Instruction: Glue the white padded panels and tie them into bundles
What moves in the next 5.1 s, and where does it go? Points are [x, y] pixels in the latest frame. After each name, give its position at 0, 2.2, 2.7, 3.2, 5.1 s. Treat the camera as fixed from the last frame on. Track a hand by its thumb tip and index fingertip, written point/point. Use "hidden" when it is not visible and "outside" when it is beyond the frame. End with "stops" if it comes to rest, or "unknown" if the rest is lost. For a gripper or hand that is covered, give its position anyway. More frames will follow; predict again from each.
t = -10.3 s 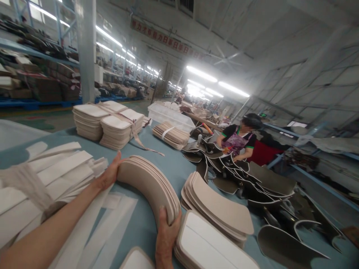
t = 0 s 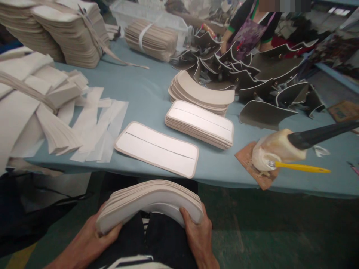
stack of beige panels with white padding: [150, 199] hidden [194, 109] [200, 102] [204, 112]

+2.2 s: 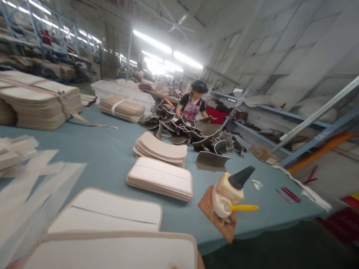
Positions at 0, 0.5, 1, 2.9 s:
stack of beige panels with white padding: hidden [152, 172] [157, 168] [166, 169]

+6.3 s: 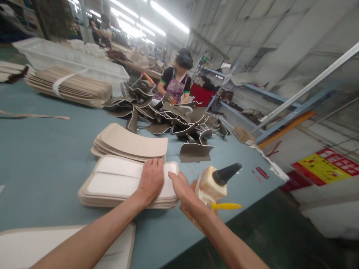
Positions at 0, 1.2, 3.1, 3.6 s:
stack of beige panels with white padding: [129, 179] [135, 179] [139, 184] [139, 184]
pile of curved beige panels: [132, 144] [132, 144] [126, 146] [120, 143]
left hand: [160, 169]/[162, 166] [114, 167]/[105, 156] [109, 138]/[109, 146] [97, 139]/[97, 145]
right hand: [170, 172]/[169, 177] [168, 175]/[167, 176] [154, 148]/[154, 152] [149, 144]/[151, 148]

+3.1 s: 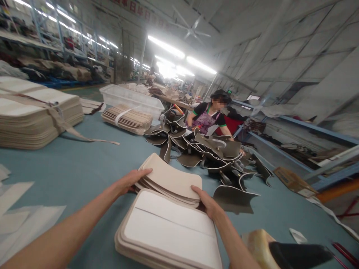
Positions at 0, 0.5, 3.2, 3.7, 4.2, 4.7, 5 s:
stack of beige panels with white padding: [171, 230] [171, 230] [167, 220] [169, 218] [175, 198] [180, 181] [183, 183]
stack of white padded panels: [157, 259] [157, 259] [162, 255] [165, 251] [170, 222] [177, 199] [177, 199]
pile of curved beige panels: [169, 182] [164, 178] [70, 182] stops
left hand: [154, 169]/[149, 175] [144, 168]/[140, 173] unknown
right hand: [192, 185]/[189, 189] [186, 180]/[187, 183] outside [216, 268]/[183, 262] [207, 230]/[186, 230] [203, 202]/[188, 207] [159, 217]/[155, 216]

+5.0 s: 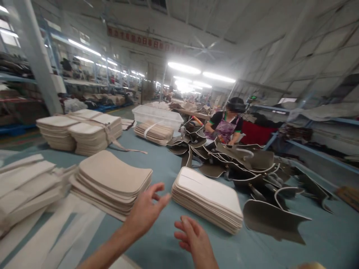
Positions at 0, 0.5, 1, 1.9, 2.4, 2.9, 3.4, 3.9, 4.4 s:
pile of curved beige panels: [112, 182] [116, 186] [116, 188] [111, 180] stops
small stack of beige panels: hidden hidden hidden [109, 188] [99, 188] [122, 186] [178, 238] [184, 241] [187, 234]
left hand: [169, 191]/[162, 182] [94, 165]/[88, 163] [81, 197]/[88, 196] [87, 198]/[99, 192] [101, 190]/[108, 187] [119, 197]/[128, 184] [150, 241]/[148, 206] [157, 233]/[158, 219] [159, 226]/[154, 213]
right hand: [185, 216]/[181, 218] [125, 195]/[140, 171] [114, 171]/[130, 165] [114, 170]/[121, 176] unknown

